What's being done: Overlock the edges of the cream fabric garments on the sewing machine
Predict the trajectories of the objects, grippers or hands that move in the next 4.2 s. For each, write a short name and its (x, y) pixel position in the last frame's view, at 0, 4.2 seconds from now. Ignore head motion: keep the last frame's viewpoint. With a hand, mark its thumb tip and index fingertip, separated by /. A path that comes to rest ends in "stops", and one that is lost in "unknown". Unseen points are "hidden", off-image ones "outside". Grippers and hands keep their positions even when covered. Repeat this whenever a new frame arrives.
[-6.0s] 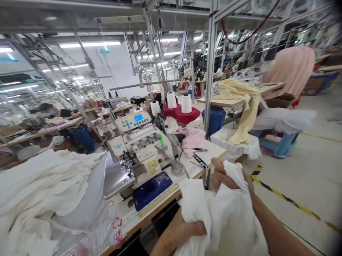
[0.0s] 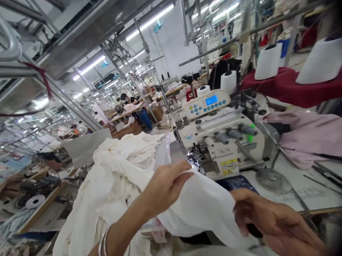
cream fabric garment: (195, 203) (181, 184)
left hand: (192, 171)/(195, 173) (165, 197)/(168, 199)
right hand: (254, 224)/(268, 236) (198, 192)/(196, 201)

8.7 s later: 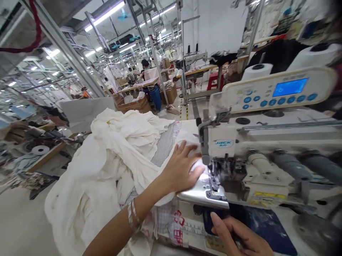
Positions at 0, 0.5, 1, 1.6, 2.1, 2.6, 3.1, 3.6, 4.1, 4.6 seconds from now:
cream fabric garment: (158, 174) (149, 164) (106, 182) (135, 234) (152, 234) (178, 237) (118, 199) (135, 253) outside outside
left hand: (202, 168)/(204, 158) (168, 147)/(166, 137) (71, 222)/(68, 237) (82, 244)/(93, 239) (132, 230)/(126, 212) (166, 223)/(151, 220) (169, 232)/(165, 245) outside outside (184, 252)/outside

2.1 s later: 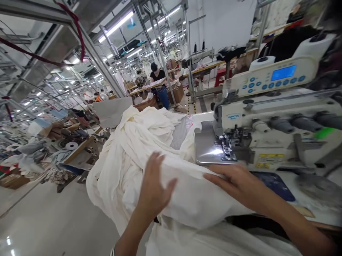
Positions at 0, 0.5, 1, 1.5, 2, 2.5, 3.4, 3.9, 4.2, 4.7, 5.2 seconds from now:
cream fabric garment: (182, 185) (205, 172) (156, 161) (166, 207) (173, 213) (210, 211) (224, 196) (225, 183) (214, 174) (194, 160) (195, 161)
left hand: (169, 178)/(163, 169) (207, 131)/(195, 141) (195, 181)/(192, 190) (160, 245)/(171, 241) outside (208, 187)/(212, 195) (223, 174)/(227, 182) (231, 163)/(228, 157) (218, 152)/(212, 145) (219, 166)/(227, 156) (221, 164)/(229, 156)

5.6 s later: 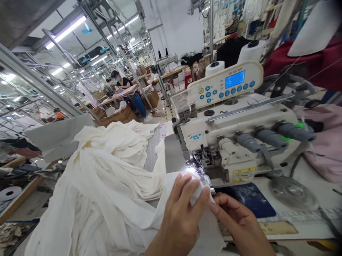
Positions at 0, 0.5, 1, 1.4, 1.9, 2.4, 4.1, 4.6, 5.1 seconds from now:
cream fabric garment: (168, 199) (194, 207) (193, 217) (186, 201) (183, 202) (183, 196) (177, 194) (172, 181) (169, 179)
left hand: (195, 203)/(208, 189) (193, 199)/(208, 188) (185, 188)/(205, 184) (171, 212)/(169, 207) (162, 204)/(160, 225) (172, 209)/(160, 197) (159, 168)/(156, 187) (183, 200)/(189, 187) (183, 204)/(183, 187)
right hand: (209, 201)/(212, 210) (208, 206)/(209, 213) (208, 207)/(208, 200) (204, 214)/(206, 221) (204, 211)/(207, 221) (204, 212)/(204, 219) (209, 205)/(202, 198) (206, 209)/(205, 205) (206, 210)/(206, 215)

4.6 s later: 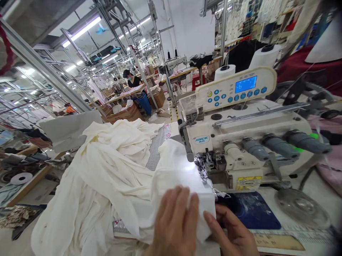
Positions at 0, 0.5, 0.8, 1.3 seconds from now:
left hand: (184, 201)/(191, 189) (183, 205)/(184, 188) (161, 217)/(162, 212) (152, 201)/(155, 205)
right hand: (207, 213)/(206, 209) (207, 214)/(206, 219) (208, 218)/(209, 229) (207, 212)/(207, 220)

